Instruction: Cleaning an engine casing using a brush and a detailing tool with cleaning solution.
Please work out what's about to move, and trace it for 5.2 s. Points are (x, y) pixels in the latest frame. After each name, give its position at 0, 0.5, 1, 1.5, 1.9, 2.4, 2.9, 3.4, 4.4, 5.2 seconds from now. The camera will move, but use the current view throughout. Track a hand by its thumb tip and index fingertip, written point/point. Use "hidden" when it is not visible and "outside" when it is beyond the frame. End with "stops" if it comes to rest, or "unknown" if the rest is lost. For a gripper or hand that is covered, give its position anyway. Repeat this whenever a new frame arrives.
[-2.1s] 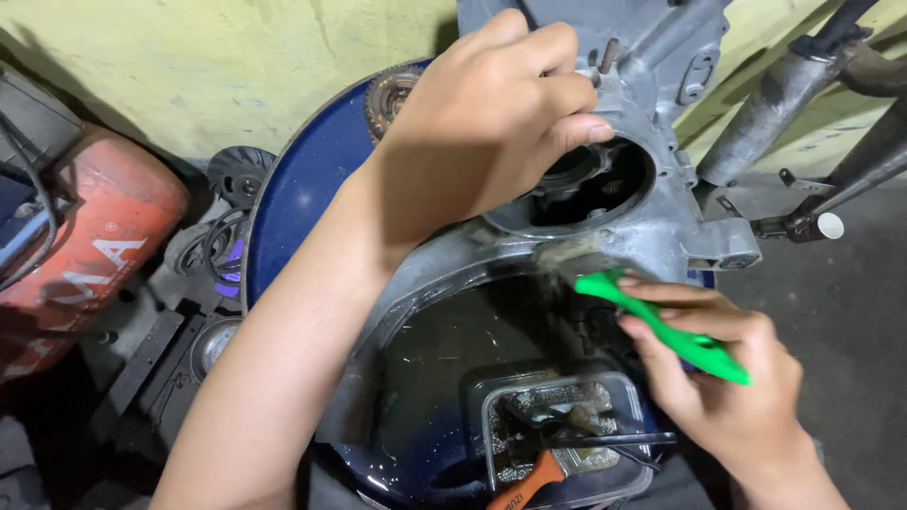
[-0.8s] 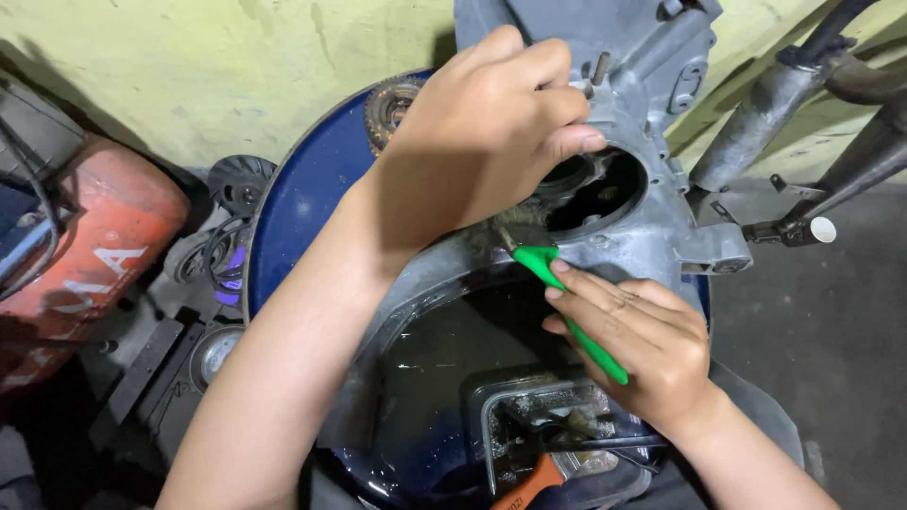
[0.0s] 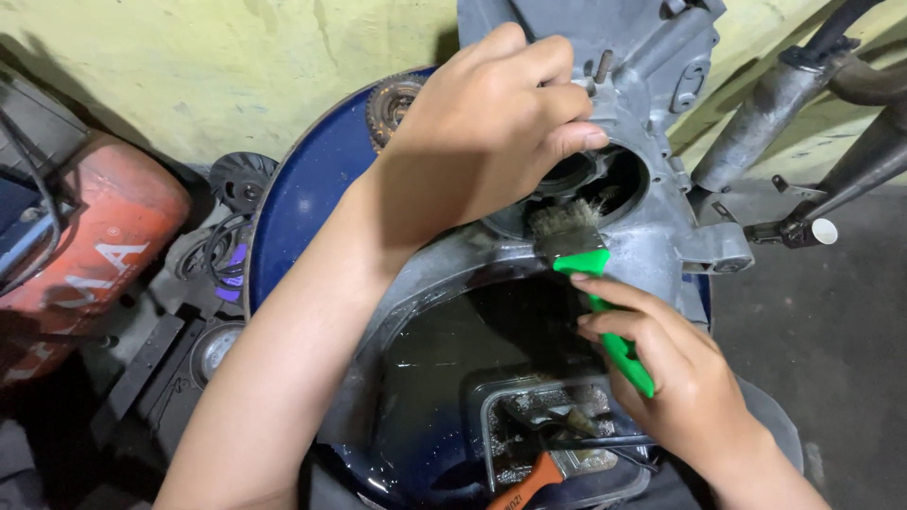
green-handled paintbrush: (590, 283) (639, 255) (582, 270) (591, 286) (719, 283) (744, 270) (781, 304) (775, 304) (748, 287) (744, 284)
right hand: (607, 339)/(587, 329) (633, 293)/(643, 288) (570, 325)/(600, 305) (606, 340)/(629, 334) (751, 303)/(821, 297) (819, 284)/(788, 266) (878, 277)/(808, 289) (878, 282)/(801, 304) (826, 304)/(824, 275) (828, 311)/(812, 282)

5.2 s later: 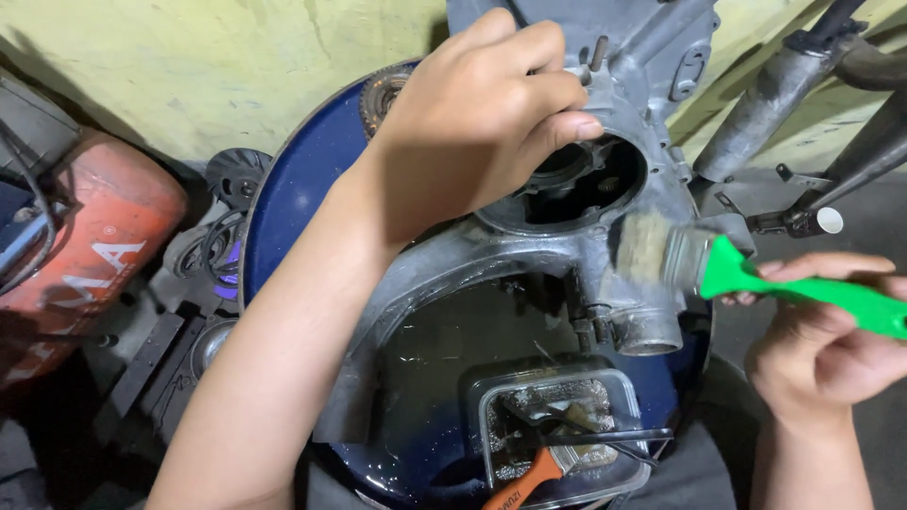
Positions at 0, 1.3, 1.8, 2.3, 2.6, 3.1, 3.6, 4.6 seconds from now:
green-handled paintbrush: (748, 276) (749, 290) (763, 323) (717, 392) (596, 436) (599, 404) (578, 406) (609, 402)
thin black detailing brush: (599, 438) (599, 438) (599, 438) (599, 438) (599, 438) (599, 438) (599, 438) (566, 418)
right hand: (835, 304)/(818, 274) (814, 300)/(859, 256) (863, 301)/(788, 309) (820, 405)/(770, 389) (643, 498)/(628, 471) (658, 434)/(640, 425) (632, 439)/(600, 434) (605, 444)/(598, 446)

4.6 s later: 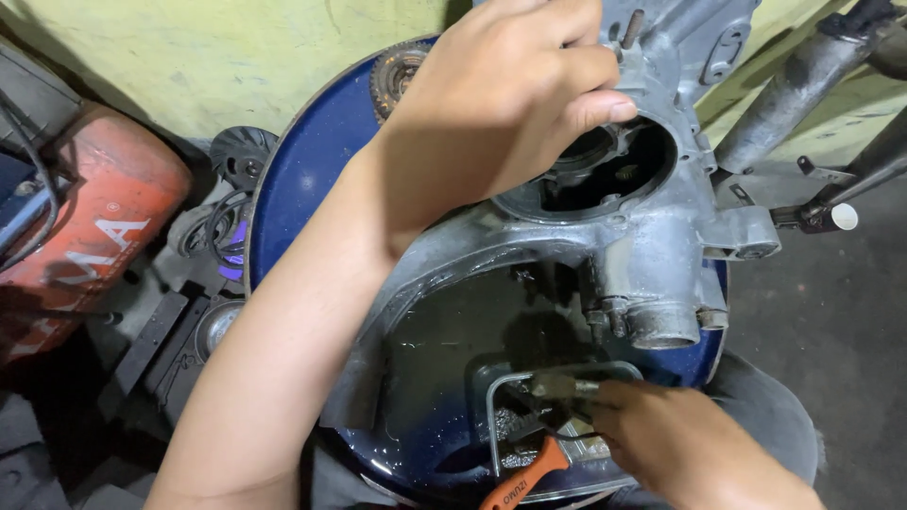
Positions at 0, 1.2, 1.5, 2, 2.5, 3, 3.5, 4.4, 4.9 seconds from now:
thin black detailing brush: (578, 412) (749, 262) (735, 253) (762, 266) (711, 271) (708, 263) (677, 239) (655, 258) (673, 242)
right hand: (612, 438)/(604, 439) (852, 255)/(858, 251) (791, 260)/(801, 230) (837, 253)/(855, 243) (768, 276)/(800, 267) (738, 272)/(776, 272) (679, 240)/(713, 231) (660, 267)/(684, 259) (681, 240)/(708, 230)

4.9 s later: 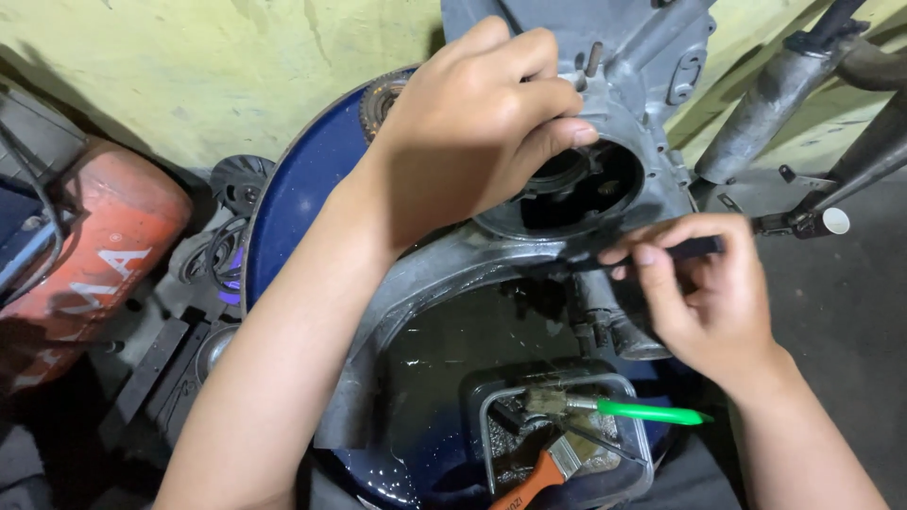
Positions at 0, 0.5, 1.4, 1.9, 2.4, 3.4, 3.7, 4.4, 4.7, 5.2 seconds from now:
thin black detailing brush: (638, 255) (648, 250) (642, 253) (663, 248) (711, 256) (696, 255) (727, 262) (764, 286) (759, 298) (728, 313)
right hand: (653, 251)/(676, 241) (668, 241)/(700, 238) (654, 246)/(689, 241) (705, 237)/(734, 228) (758, 227)/(789, 219) (751, 231)/(781, 217) (784, 230)/(817, 221) (820, 272)/(843, 260) (798, 290)/(822, 283) (781, 314)/(787, 285)

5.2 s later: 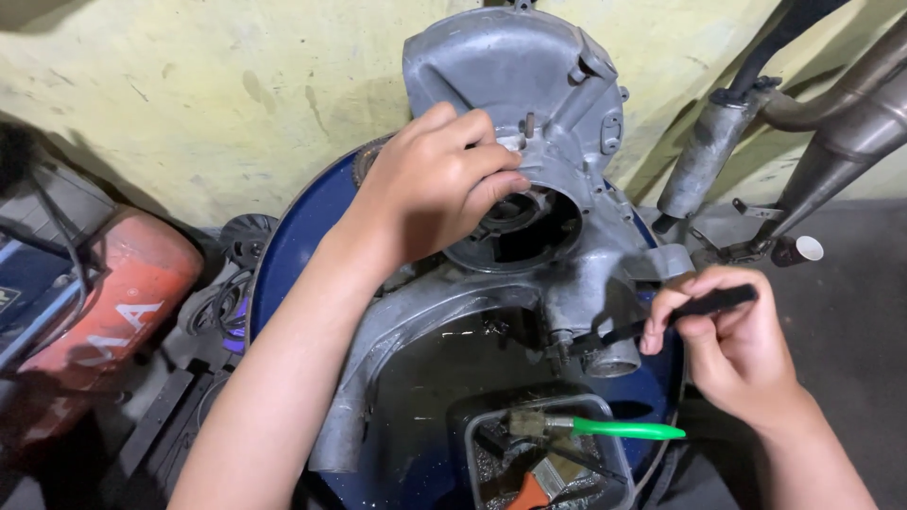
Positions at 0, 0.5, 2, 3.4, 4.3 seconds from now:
thin black detailing brush: (659, 323) (690, 310) (667, 312) (635, 324) (612, 331)
right hand: (699, 320)/(702, 295) (726, 286)/(738, 255) (711, 277)/(723, 271) (655, 329)/(646, 275) (633, 333)/(617, 322)

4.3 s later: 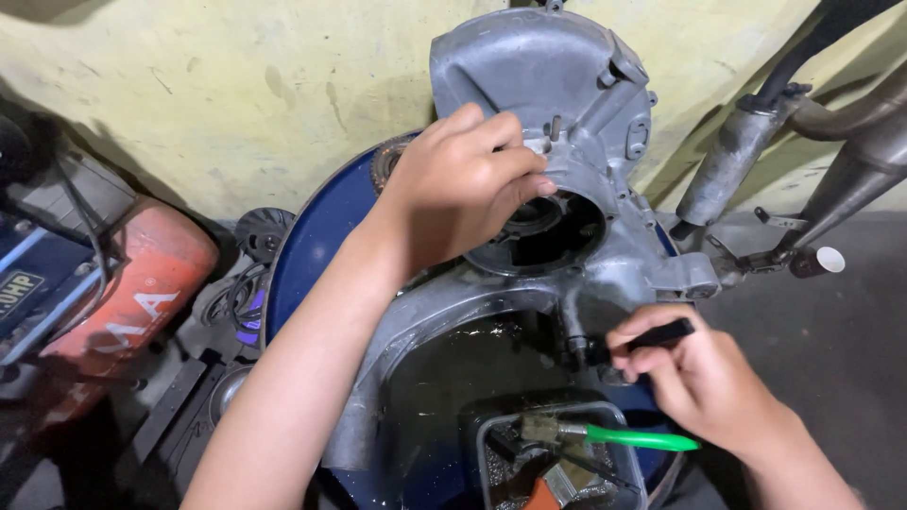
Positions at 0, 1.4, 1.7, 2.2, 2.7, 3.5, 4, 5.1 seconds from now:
thin black detailing brush: (633, 341) (705, 326) (702, 329) (715, 331) (676, 333) (683, 327) (672, 348) (702, 345)
right hand: (656, 344)/(638, 332) (745, 316)/(751, 312) (743, 320)/(742, 309) (742, 326)/(741, 318) (705, 317)/(702, 313) (725, 309)/(729, 304) (702, 365)/(678, 333) (761, 352)/(725, 323)

